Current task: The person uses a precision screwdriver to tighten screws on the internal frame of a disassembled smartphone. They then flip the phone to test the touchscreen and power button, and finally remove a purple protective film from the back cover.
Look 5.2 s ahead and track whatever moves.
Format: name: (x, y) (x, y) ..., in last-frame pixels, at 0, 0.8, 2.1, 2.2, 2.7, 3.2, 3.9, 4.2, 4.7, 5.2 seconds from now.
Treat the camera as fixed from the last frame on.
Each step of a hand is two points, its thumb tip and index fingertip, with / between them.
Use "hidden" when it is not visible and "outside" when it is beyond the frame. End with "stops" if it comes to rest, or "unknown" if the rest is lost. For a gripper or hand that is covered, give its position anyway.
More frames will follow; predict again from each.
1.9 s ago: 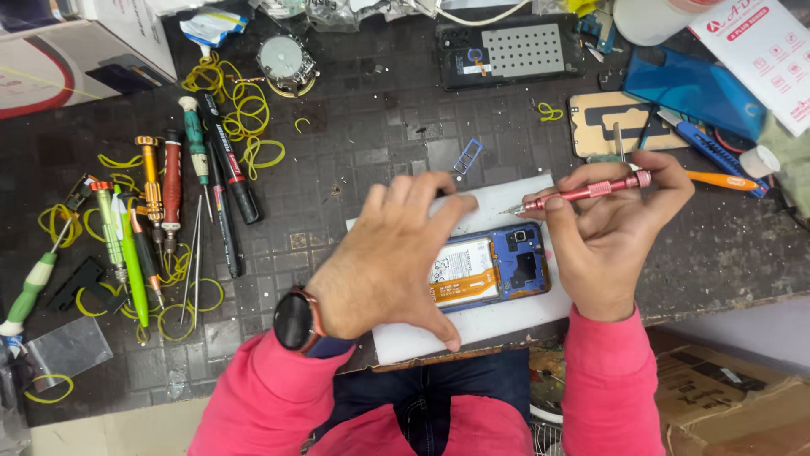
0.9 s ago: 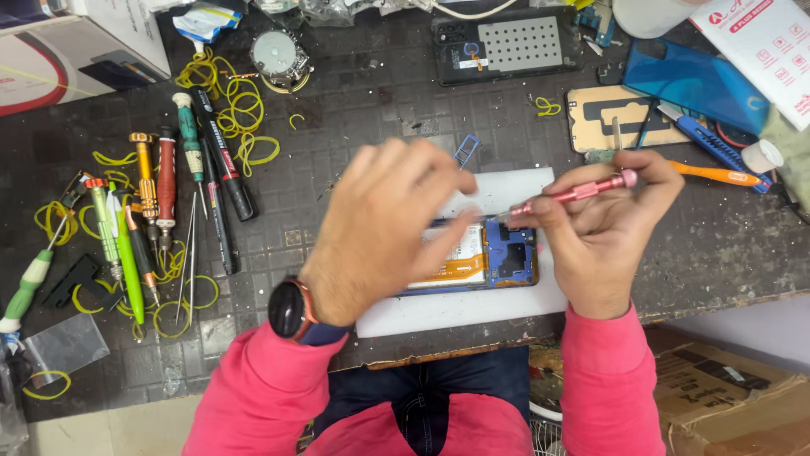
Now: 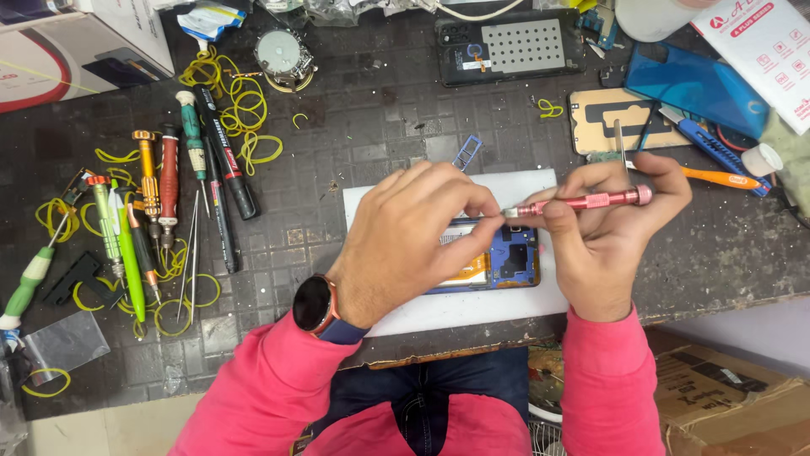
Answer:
pink-red precision screwdriver: (581, 203) (581, 202) (612, 219) (612, 220) (621, 224) (618, 231) (605, 237) stops
left hand: (492, 226)/(482, 212) (488, 219)/(479, 209) (477, 222)/(469, 212) (477, 222)/(469, 214) (477, 222)/(469, 212) (478, 225)/(470, 216) (511, 247)/(506, 231) stops
right hand: (546, 197)/(626, 169) (544, 202)/(629, 173) (585, 212)/(653, 199) (583, 212)/(654, 198) (588, 216)/(664, 206) (580, 212)/(664, 208) (567, 228)/(656, 221) (568, 231)/(659, 224) stops

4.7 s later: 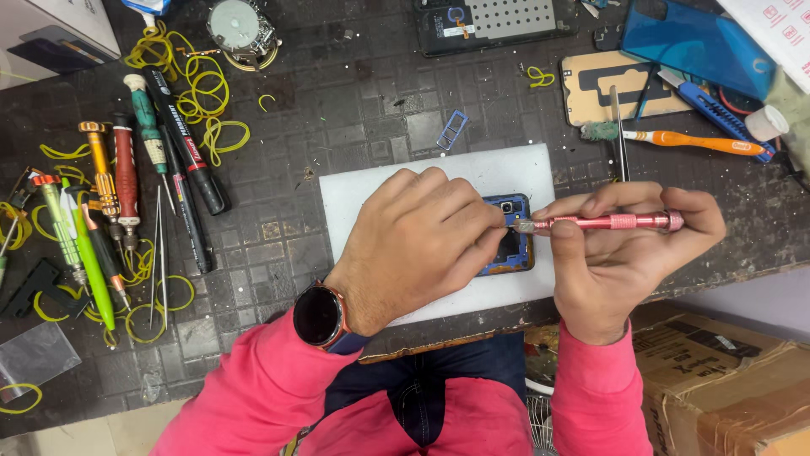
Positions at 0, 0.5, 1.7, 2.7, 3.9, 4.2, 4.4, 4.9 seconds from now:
pink-red precision screwdriver: (601, 222) (599, 225) (625, 238) (599, 189) (582, 188) (566, 193) (581, 183) (588, 266)
left hand: (497, 233)/(493, 220) (498, 234)/(494, 219) (480, 292)/(478, 196) (479, 296)/(459, 211) stops
right hand: (562, 211)/(657, 205) (557, 210)/(654, 209) (635, 243)/(676, 211) (548, 200)/(671, 173) (536, 198)/(632, 174) (549, 206)/(608, 186) (567, 192)/(638, 167) (570, 265)/(654, 250)

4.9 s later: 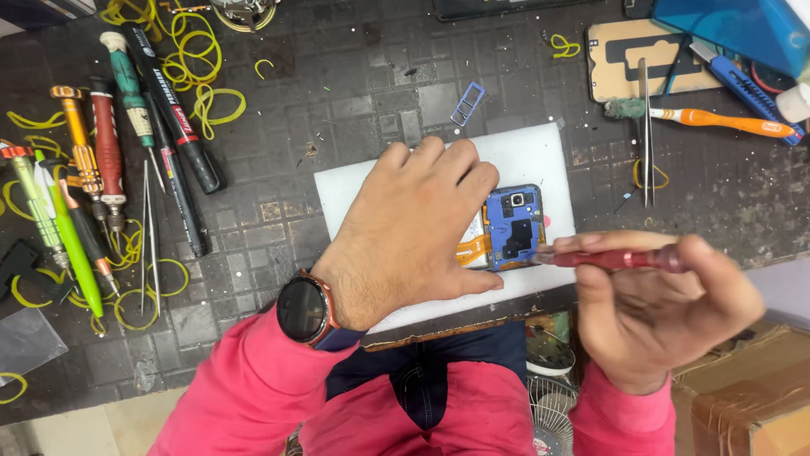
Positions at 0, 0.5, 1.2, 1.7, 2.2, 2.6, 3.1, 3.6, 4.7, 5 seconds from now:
pink-red precision screwdriver: (609, 258) (605, 262) (597, 286) (586, 275) (576, 261) (584, 275) (586, 271) (579, 282) (585, 269) (576, 273)
left hand: (492, 288)/(473, 189) (493, 289)/(477, 188) (490, 287)/(473, 189) (492, 286)/(475, 190) (493, 287)/(476, 188) (492, 287)/(478, 188) (489, 272)/(480, 195) (455, 220)/(445, 211) (382, 223)/(372, 214) (382, 218)/(372, 213)
right hand: (587, 256)/(687, 244) (581, 260)/(672, 253) (548, 269)/(590, 252) (578, 292)/(631, 279) (564, 275)/(592, 247) (563, 267)/(647, 280) (564, 273)/(646, 266) (574, 284)/(628, 280) (565, 266)/(649, 264) (552, 279)/(632, 267)

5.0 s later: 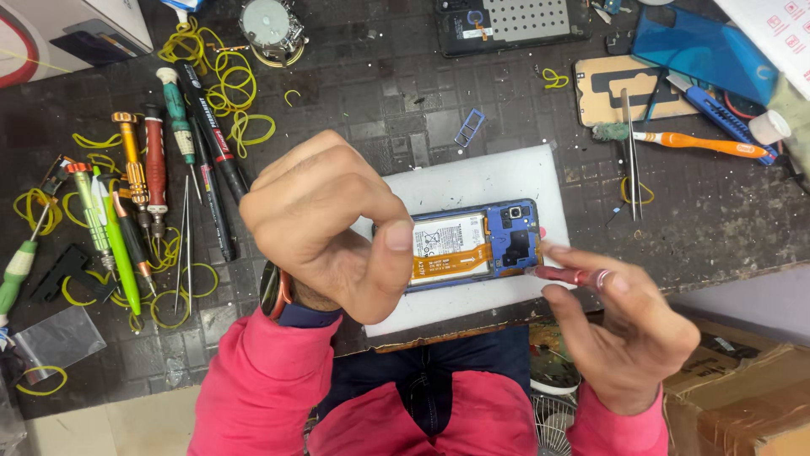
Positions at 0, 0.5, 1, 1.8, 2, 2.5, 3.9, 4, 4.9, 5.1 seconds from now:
pink-red precision screwdriver: (571, 276) (572, 281) (613, 193) (546, 130) (566, 123) (580, 148) (440, 223) (442, 223) (447, 225) (447, 227)
left hand: (404, 216)/(395, 214) (411, 216)/(398, 214) (420, 186)/(405, 203) (416, 172)/(405, 193) (419, 166)/(402, 193) (399, 144)/(389, 183) (334, 106)/(359, 165) stops
right hand: (550, 284)/(618, 267) (546, 276)/(630, 278) (572, 186)/(668, 198) (517, 134)/(585, 118) (544, 120)/(626, 98) (550, 162)/(627, 112) (426, 241)/(464, 174) (425, 242)/(464, 176) (429, 243)/(470, 178) (427, 246)/(469, 180)

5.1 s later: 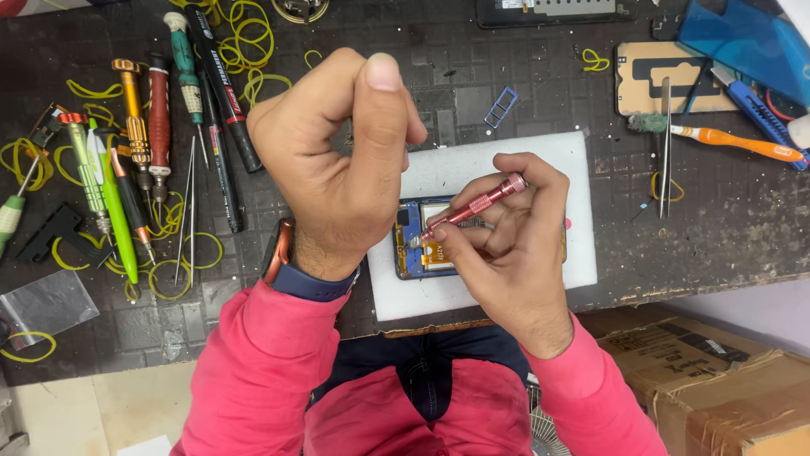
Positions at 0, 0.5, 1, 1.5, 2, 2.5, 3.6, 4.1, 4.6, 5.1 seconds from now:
pink-red precision screwdriver: (470, 210) (451, 243) (445, 242) (439, 242) (432, 242) hidden hidden (401, 258) hidden hidden
left hand: (387, 59)/(399, 138) (388, 61)/(399, 140) (373, 53)/(387, 137) (341, 34)/(377, 119) (341, 36)/(374, 116) (334, 28)/(372, 115) (330, 27)/(370, 97) (330, 24)/(370, 106) (342, 23)/(377, 111) (342, 25)/(373, 111)
right hand: (446, 228)/(500, 161) (426, 257)/(472, 199) (418, 272)/(405, 221) (393, 261)/(403, 217) (416, 254)/(465, 210) (402, 269)/(381, 249) (394, 258)/(397, 217) (378, 261)/(395, 244) (388, 279)/(374, 245) (397, 299)/(387, 262)

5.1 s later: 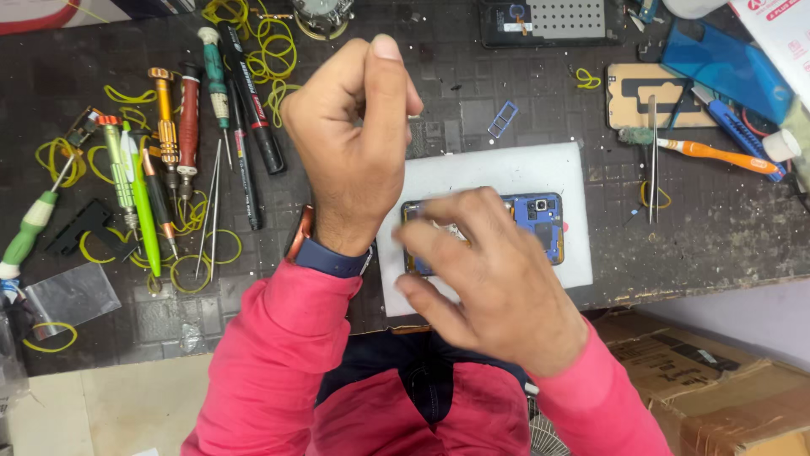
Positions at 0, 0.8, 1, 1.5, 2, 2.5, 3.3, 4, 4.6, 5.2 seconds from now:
pink-red precision screwdriver: hidden hidden (426, 258) (431, 252) (430, 275) (439, 264) (430, 262) (424, 269) (434, 269) (487, 242)
left hand: (385, 41)/(402, 115) (392, 42)/(409, 110) (392, 42)/(411, 114) (391, 45)/(408, 111) (394, 43)/(408, 110) (395, 49)/(408, 112) (395, 51)/(407, 115) (403, 51)/(412, 115) (413, 58)/(418, 118) (409, 56)/(414, 118)
right hand: (419, 281)/(417, 240) (432, 260)/(440, 244) (414, 258)/(433, 240) (427, 270)/(453, 256) (422, 273)/(441, 275) (413, 263)/(446, 270) (411, 268)/(451, 273) (419, 277)/(442, 272) (426, 274)/(440, 269) (463, 250)/(513, 236)

